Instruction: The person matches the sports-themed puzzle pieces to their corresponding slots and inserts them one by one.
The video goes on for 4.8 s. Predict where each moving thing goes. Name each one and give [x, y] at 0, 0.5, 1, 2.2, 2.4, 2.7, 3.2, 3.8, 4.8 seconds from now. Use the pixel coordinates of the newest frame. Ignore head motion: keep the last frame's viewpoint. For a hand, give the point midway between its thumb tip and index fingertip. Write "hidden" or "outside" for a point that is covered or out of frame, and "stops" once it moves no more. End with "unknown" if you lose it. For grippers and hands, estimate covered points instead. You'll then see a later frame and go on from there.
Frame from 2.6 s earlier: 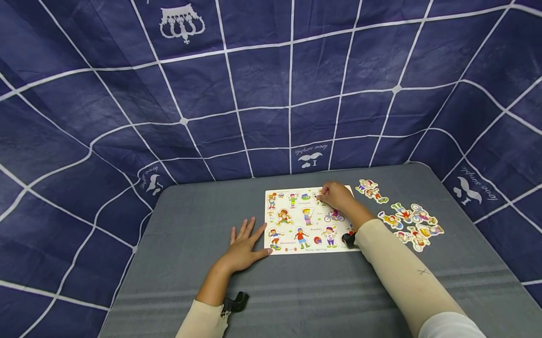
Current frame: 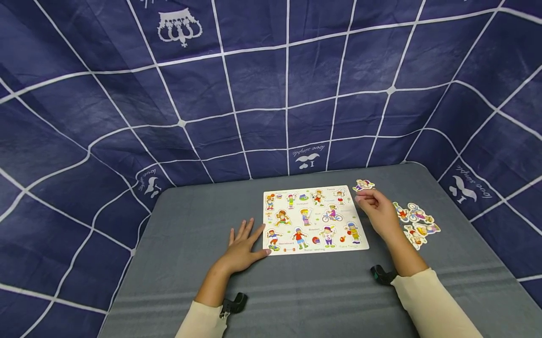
blue-capped table tennis player puzzle piece: [388, 219] [388, 219] [388, 219] [386, 218] [385, 217] [382, 213] [374, 215] [362, 224] [354, 232]
right hand: [357, 196] [375, 205] [387, 216] [389, 220] [387, 218] [383, 213] [374, 214] [363, 224] [354, 234]

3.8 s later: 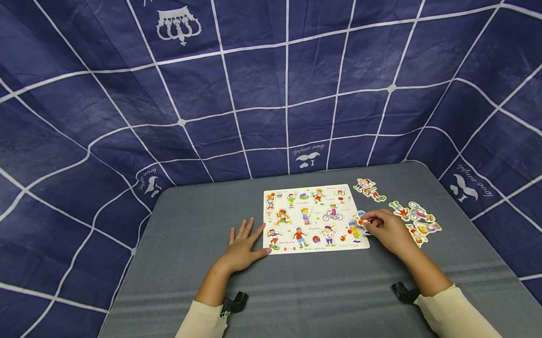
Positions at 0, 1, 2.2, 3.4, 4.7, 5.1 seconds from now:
blue-capped table tennis player puzzle piece: [362, 223] [354, 231] stops
right hand: [364, 223] [355, 233] [353, 232] [390, 222] [399, 242] [398, 241]

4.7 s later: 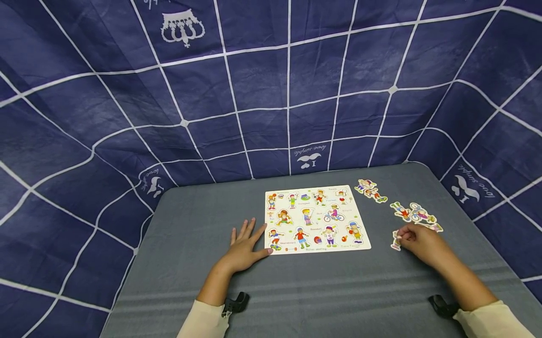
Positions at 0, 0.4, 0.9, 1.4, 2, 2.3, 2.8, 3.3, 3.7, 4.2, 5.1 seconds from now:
child in yellow-green top puzzle piece: [398, 238] [397, 237] [391, 229] [382, 224] [368, 218] [363, 216] [350, 214] [337, 211] [325, 208] [312, 207] [295, 202]
right hand: [400, 243] [399, 241] [392, 231] [383, 225] [369, 218] [363, 217] [349, 214] [335, 211] [321, 207] [306, 207] [292, 203]

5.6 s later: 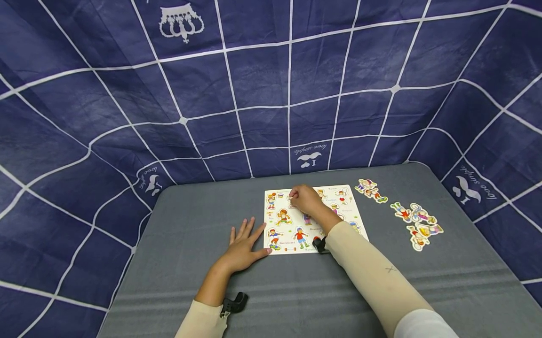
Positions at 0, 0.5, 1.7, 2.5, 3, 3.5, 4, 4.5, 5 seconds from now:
right hand: [289, 201] [289, 201] [300, 192] [326, 198] [347, 199] [365, 206] [387, 216] [410, 230] [419, 237]

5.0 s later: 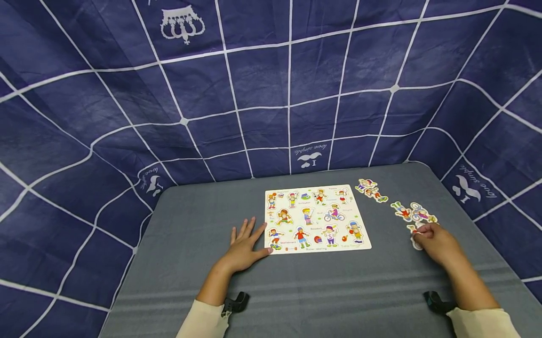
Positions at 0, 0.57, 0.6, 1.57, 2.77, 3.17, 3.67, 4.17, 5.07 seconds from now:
child in red shorts puzzle piece: [416, 238] [417, 237] [417, 237] [408, 226] [379, 213] [371, 207] [363, 201] [354, 197] [343, 196]
right hand: [419, 236] [421, 236] [421, 236] [409, 227] [381, 212] [371, 207] [364, 200] [353, 195] [342, 196]

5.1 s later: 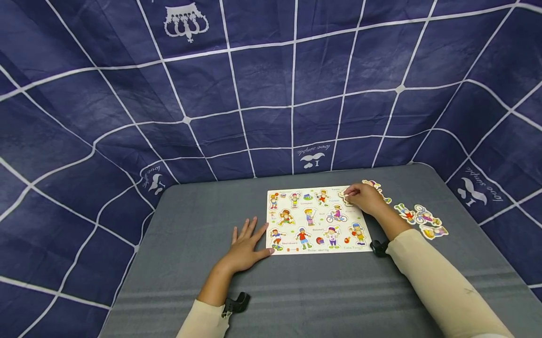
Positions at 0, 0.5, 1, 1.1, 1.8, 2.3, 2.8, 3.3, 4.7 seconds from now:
right hand: [345, 197] [343, 198] [344, 196] [345, 193] [359, 188] [379, 192] [402, 201] [422, 208] [438, 234]

